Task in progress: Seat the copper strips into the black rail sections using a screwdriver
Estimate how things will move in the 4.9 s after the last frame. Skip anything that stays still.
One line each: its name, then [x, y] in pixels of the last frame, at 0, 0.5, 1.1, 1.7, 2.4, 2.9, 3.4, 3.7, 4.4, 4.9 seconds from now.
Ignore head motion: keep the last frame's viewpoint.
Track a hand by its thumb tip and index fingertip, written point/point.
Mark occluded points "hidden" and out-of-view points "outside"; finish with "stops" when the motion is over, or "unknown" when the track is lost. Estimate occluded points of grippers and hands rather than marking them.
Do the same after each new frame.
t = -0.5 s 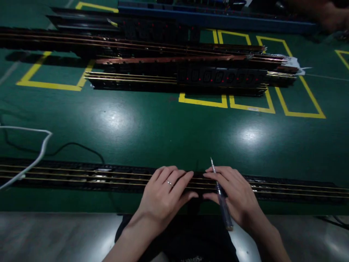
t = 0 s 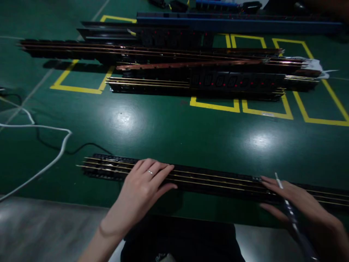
clear-handled screwdriver: hidden hidden [169, 220] [197, 219] [231, 222] [225, 222] [232, 222] [247, 220] [245, 224] [254, 224]
long black rail with brass strips: [234, 185] [273, 194] [261, 192] [260, 191] [264, 192] [215, 185] [180, 181] [179, 181] [178, 182] [175, 181]
left hand: [173, 182]/[176, 165] [149, 187]/[148, 166] [152, 189]/[153, 173] [140, 185]/[139, 170] [170, 183]/[176, 171] [187, 188]/[193, 174] [159, 186]/[156, 166] [200, 188]/[209, 176] [192, 192]/[200, 175] [162, 183]/[164, 171]

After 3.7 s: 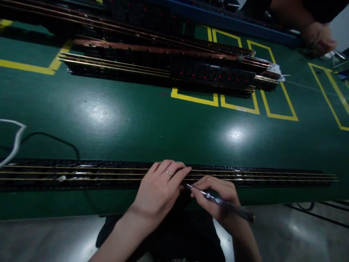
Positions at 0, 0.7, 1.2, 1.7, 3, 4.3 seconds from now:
clear-handled screwdriver: [221, 202] [219, 207] [226, 205] [231, 200] [216, 197] [254, 189]
long black rail with brass strips: [158, 175] [154, 176] [148, 176] [152, 173] [122, 168] hidden
left hand: [180, 179]/[189, 167] [172, 185]/[180, 167] [139, 180]/[142, 166] [180, 178]/[185, 164] [159, 180]/[163, 160] unknown
right hand: [192, 189]/[193, 195] [193, 192]/[191, 193] [203, 194]/[200, 195] [206, 188]/[204, 190] [194, 186]/[194, 188] [231, 169]/[228, 167]

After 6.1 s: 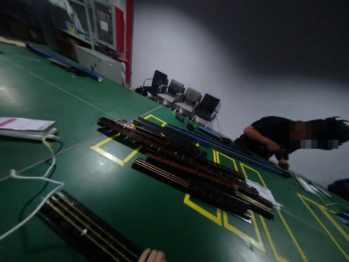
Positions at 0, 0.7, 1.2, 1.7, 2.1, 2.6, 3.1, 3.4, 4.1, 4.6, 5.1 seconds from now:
clear-handled screwdriver: hidden [236, 184] [199, 163] [214, 217] [213, 251] outside outside outside outside outside outside
long black rail with brass strips: [128, 256] [220, 166] [178, 150] [197, 167] stops
short black socket rail with copper strips: [219, 200] [219, 200] [219, 200] [216, 203] [213, 217] outside outside outside outside outside outside
right hand: [199, 242]/[196, 223] [224, 177]/[225, 165] [196, 160]/[197, 155] [212, 208]/[211, 198] [212, 233]/[210, 222] outside outside outside outside outside outside

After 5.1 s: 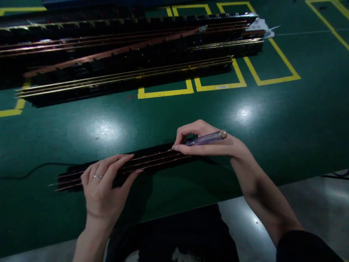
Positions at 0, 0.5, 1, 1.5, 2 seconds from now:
clear-handled screwdriver: [201, 140] [205, 136] [194, 144] [206, 140] [187, 152]
short black socket rail with copper strips: [131, 166] [125, 167] [150, 161] [180, 154] [193, 152]
left hand: [135, 167]/[131, 155] [119, 170]/[115, 156] [142, 170]/[133, 151] [138, 171]/[134, 156] [148, 167]/[145, 153]
right hand: [175, 153]/[175, 152] [185, 146]/[187, 146] [167, 146]/[161, 141] [163, 145]/[158, 146] [159, 161]/[170, 160]

